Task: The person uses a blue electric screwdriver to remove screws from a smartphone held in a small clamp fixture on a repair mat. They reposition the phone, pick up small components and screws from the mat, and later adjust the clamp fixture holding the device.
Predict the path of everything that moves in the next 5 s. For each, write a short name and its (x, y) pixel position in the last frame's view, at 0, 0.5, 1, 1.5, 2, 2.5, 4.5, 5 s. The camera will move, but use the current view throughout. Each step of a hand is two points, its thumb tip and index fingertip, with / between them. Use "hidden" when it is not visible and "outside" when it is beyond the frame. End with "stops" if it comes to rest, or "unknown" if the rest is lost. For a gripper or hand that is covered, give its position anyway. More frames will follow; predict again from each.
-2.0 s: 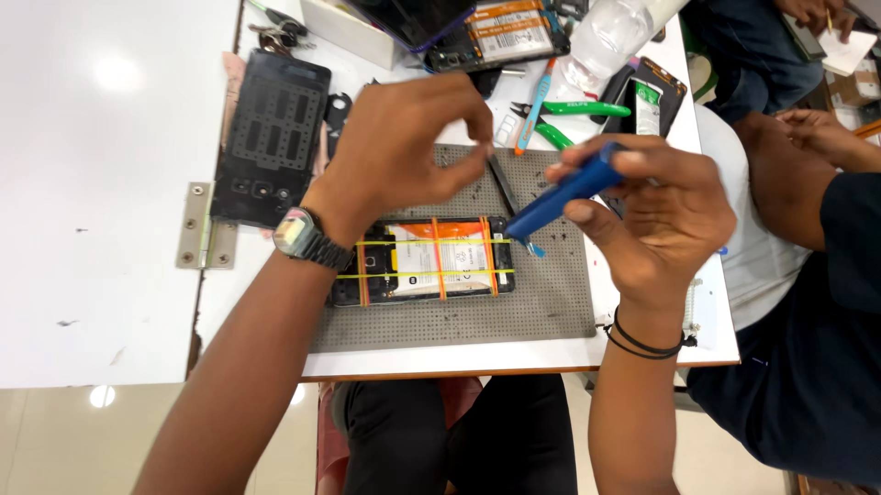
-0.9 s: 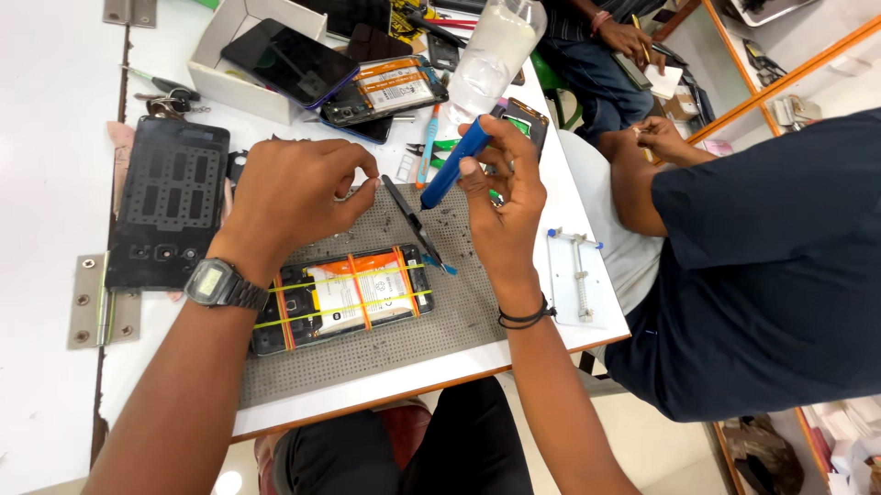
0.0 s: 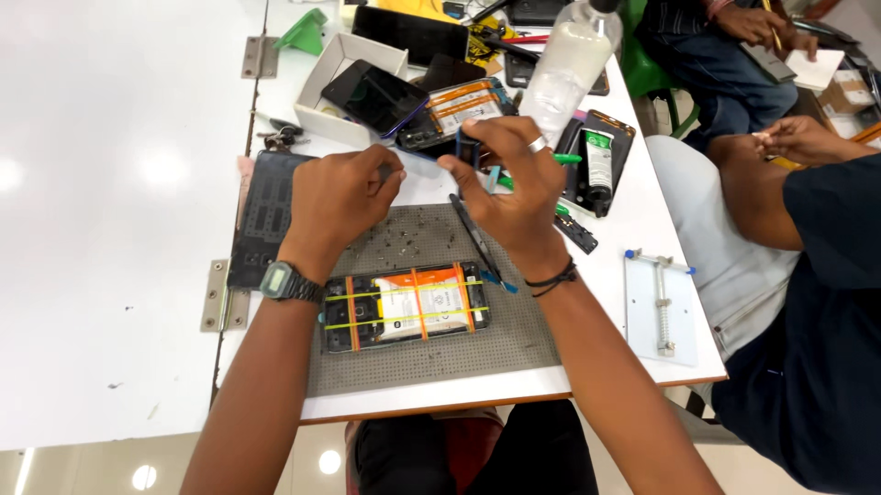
blue electric screwdriver: (467, 154) (492, 149) (495, 139) (488, 151) (481, 158) stops
left hand: (411, 167)/(404, 161) (438, 193)/(423, 191) (424, 206)/(420, 198) (417, 213)/(413, 199) stops
right hand: (439, 159)/(468, 126) (466, 143)/(497, 110) (465, 142)/(498, 105) (457, 155)/(488, 118) (450, 161)/(477, 127) (455, 158)/(482, 124) (455, 164)/(482, 130) (457, 168)/(484, 136)

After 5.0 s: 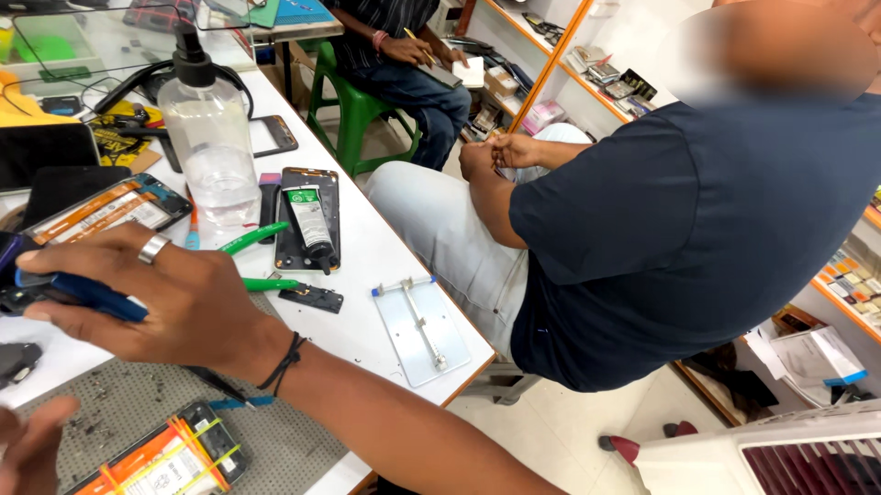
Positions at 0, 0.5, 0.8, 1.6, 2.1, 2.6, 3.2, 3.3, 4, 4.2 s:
blue electric screwdriver: (91, 293) (82, 292) (93, 271) (84, 277) (74, 286) (72, 289) (68, 289) (68, 285) (73, 286) (74, 267)
right hand: (44, 319)/(58, 266) (34, 320)/(48, 264) (50, 306)/(59, 233) (46, 311)/(40, 237) (48, 318)/(47, 253) (40, 321)/(33, 254) (34, 319)/(18, 251) (33, 317)/(14, 249) (42, 312)/(28, 237) (41, 299)/(55, 222)

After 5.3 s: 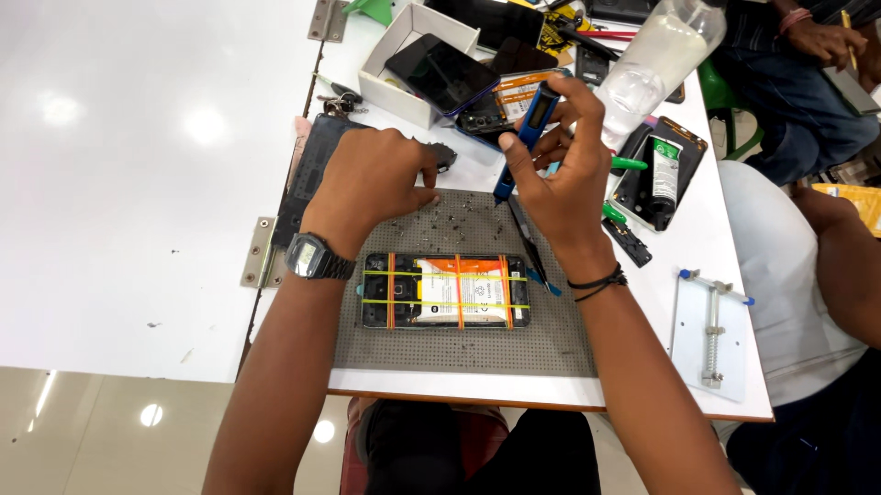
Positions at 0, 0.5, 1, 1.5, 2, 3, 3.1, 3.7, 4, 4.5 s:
left hand: (439, 196)/(432, 182) (447, 202)/(440, 176) (447, 214)/(437, 182) (437, 197)/(432, 172) (434, 197)/(434, 173) (432, 212)/(432, 190) (435, 219)/(434, 190) (433, 199)/(432, 173) (393, 198)/(391, 190) (383, 205)/(384, 204)

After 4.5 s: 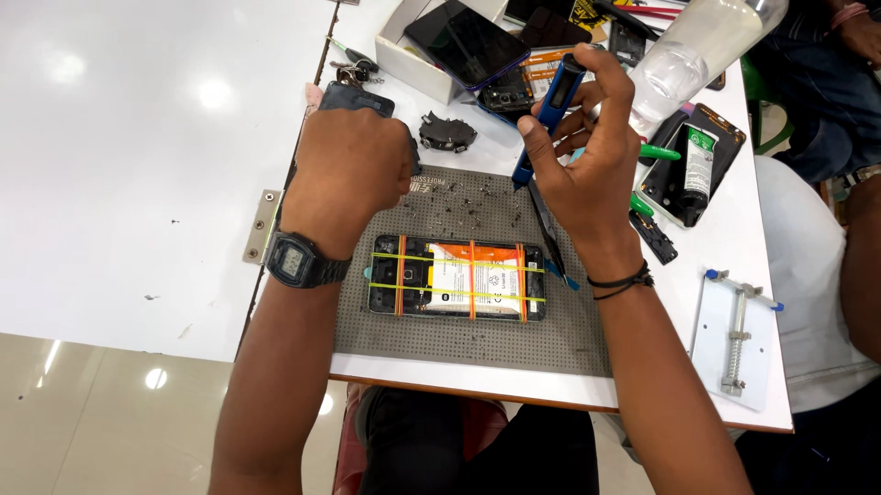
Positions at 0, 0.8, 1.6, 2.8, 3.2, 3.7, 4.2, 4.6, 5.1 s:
blue electric screwdriver: (546, 120) (548, 121) (549, 120) (547, 123) (551, 119) (590, 117) (597, 121) (614, 114) (621, 107)
left hand: (393, 185)/(395, 184) (397, 176)/(397, 183) (402, 187)/(400, 183) (439, 195)/(447, 190) (444, 193)/(445, 195) (456, 167)/(443, 165) (440, 183)/(438, 166) (482, 173)/(485, 166) (492, 153)/(497, 150)
right hand: (523, 117)/(583, 60) (522, 118)/(584, 62) (520, 119)/(584, 63) (519, 123)/(582, 70) (521, 126)/(584, 62) (574, 109)/(666, 62) (631, 93)/(683, 74) (617, 104)/(717, 71) (594, 109)/(727, 84)

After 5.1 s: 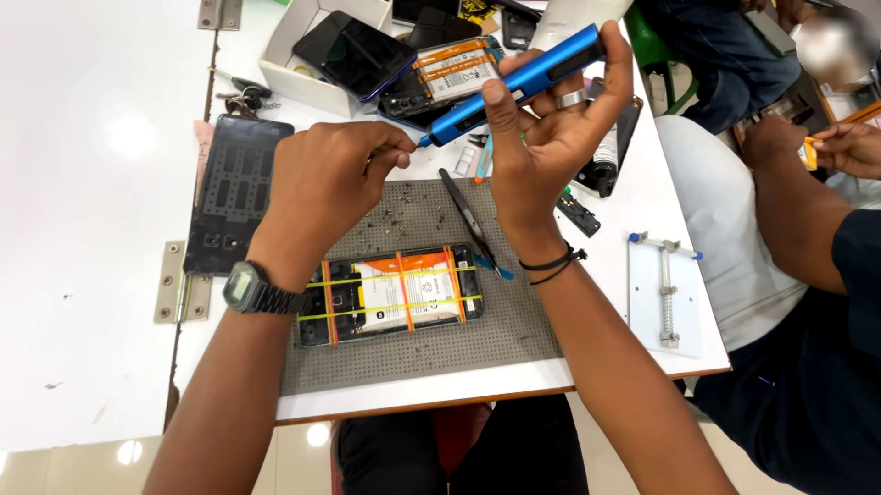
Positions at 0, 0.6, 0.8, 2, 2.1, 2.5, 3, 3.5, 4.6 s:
blue electric screwdriver: (512, 87) (490, 98) (478, 104) (505, 99) (501, 100) (501, 102) (496, 105) (502, 102) (514, 130)
left hand: (402, 152)/(407, 149) (400, 162)/(408, 162) (404, 160)/(409, 163) (402, 151)/(405, 151) (403, 155)/(406, 154) (407, 155)/(408, 153) (408, 157)/(408, 155) (411, 159)/(413, 156) (439, 229)/(445, 217)
right hand: (487, 93)/(601, 50) (453, 115)/(557, 55) (443, 130)/(539, 58) (473, 111)/(608, 60) (473, 112)/(604, 63) (480, 114)/(613, 65) (486, 115)/(623, 63) (472, 123)/(606, 58) (487, 166)/(617, 57)

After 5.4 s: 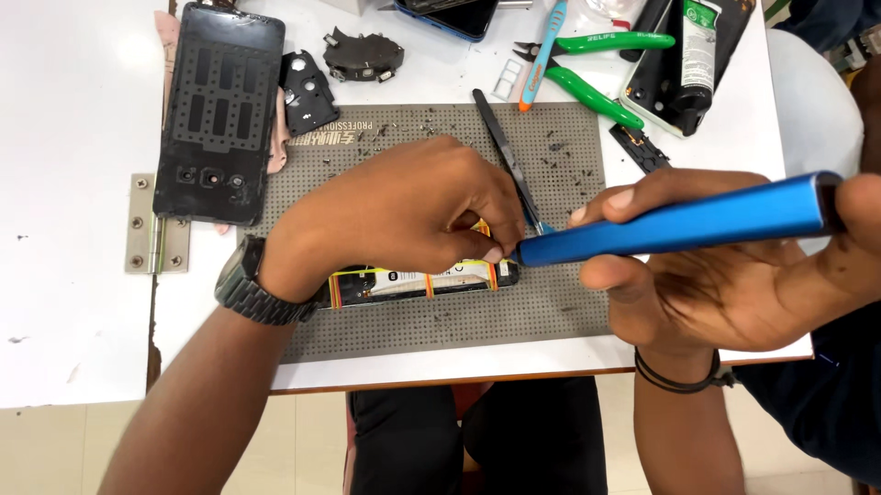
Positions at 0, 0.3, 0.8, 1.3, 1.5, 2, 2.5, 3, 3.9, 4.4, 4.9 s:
blue electric screwdriver: (668, 228) (618, 205) (591, 212) (586, 215) (583, 213) (572, 220) (566, 226) (574, 227) (572, 228) (564, 237) (560, 236)
left hand: (486, 256)/(512, 255) (479, 260)/(503, 258) (474, 252)/(499, 248) (477, 262)/(493, 247) (476, 264)/(493, 247) (478, 264)/(495, 244) (476, 261)/(493, 233) (473, 263)/(497, 237) (473, 262)/(494, 238) (478, 258)/(500, 229) (475, 256)/(498, 237)
right hand: (584, 254)/(834, 183) (554, 247)/(736, 148) (537, 266)/(692, 165) (529, 271)/(684, 172) (529, 268)/(682, 170) (519, 264)/(647, 178) (542, 250)/(643, 174) (548, 237)/(656, 178) (556, 236)/(646, 180) (543, 250)/(621, 179) (525, 253)/(626, 180)

